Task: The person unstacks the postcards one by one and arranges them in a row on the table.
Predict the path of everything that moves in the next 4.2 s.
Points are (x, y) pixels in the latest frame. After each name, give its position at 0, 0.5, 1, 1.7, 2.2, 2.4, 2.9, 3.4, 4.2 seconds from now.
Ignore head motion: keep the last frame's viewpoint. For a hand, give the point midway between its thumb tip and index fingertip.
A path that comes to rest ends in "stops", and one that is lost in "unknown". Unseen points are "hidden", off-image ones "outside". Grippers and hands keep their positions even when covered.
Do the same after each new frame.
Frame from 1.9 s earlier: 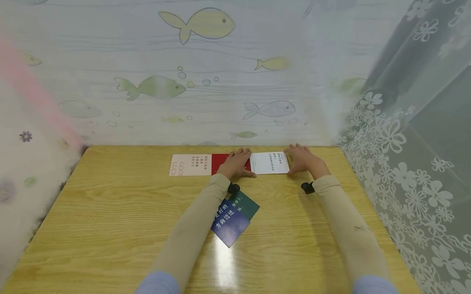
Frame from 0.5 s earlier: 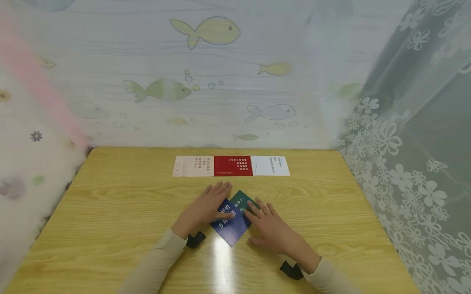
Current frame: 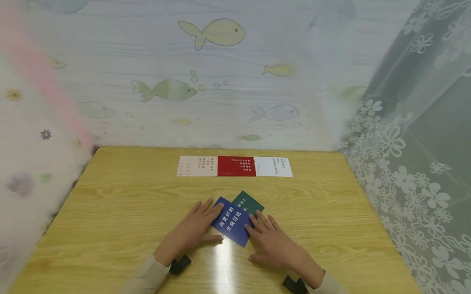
blue postcard: (233, 221) (233, 232) (234, 235) (233, 235) (231, 236) stops
left hand: (220, 223) (217, 245) (211, 242) (209, 237) unknown

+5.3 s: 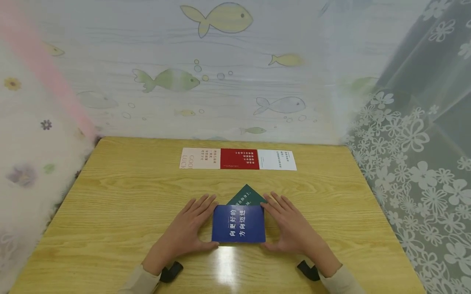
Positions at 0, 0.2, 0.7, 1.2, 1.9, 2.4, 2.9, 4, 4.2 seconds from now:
blue postcard: (238, 224) (241, 221) (251, 217) (268, 206) (291, 195) (301, 183) (306, 175) (318, 165) (318, 164)
left hand: (216, 223) (219, 221) (229, 216) (245, 205) (268, 192) (281, 181) (287, 174) unknown
right hand: (259, 224) (262, 222) (271, 218) (286, 208) (307, 197) (316, 186) (322, 177) (332, 166) (332, 165)

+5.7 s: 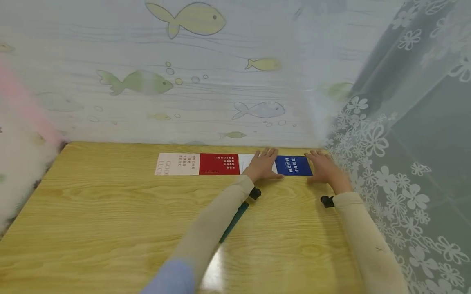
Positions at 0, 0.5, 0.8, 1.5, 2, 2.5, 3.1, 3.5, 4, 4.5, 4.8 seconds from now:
dark green postcard: (236, 219) (236, 219) (236, 219) (218, 217) (208, 225) (202, 229) stops
left hand: (278, 163) (260, 191) (244, 207) (216, 234) (200, 238) (188, 236) (183, 228) stops
right hand: (304, 167) (281, 186) (266, 198) (235, 212) (229, 230) (222, 239) (226, 225) stops

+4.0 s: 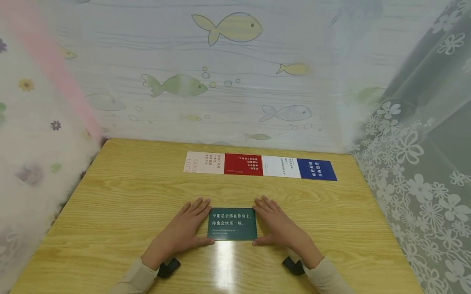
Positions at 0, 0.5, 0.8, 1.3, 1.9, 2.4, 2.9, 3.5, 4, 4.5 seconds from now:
dark green postcard: (233, 224) (234, 224) (235, 225) (237, 225) (235, 220) (230, 217) (221, 217) (214, 218) (204, 210) (194, 205)
left hand: (211, 223) (212, 223) (212, 221) (213, 225) (213, 220) (208, 217) (200, 217) (192, 217) (183, 210) (172, 205)
right hand: (250, 224) (251, 226) (251, 226) (253, 224) (252, 219) (250, 217) (243, 217) (236, 218) (227, 210) (215, 204)

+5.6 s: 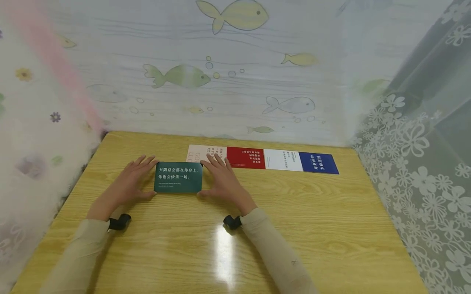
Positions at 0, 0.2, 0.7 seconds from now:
dark green postcard: (178, 177) (176, 172) (170, 160)
left hand: (155, 177) (153, 172) (149, 159)
right hand: (197, 178) (194, 172) (188, 159)

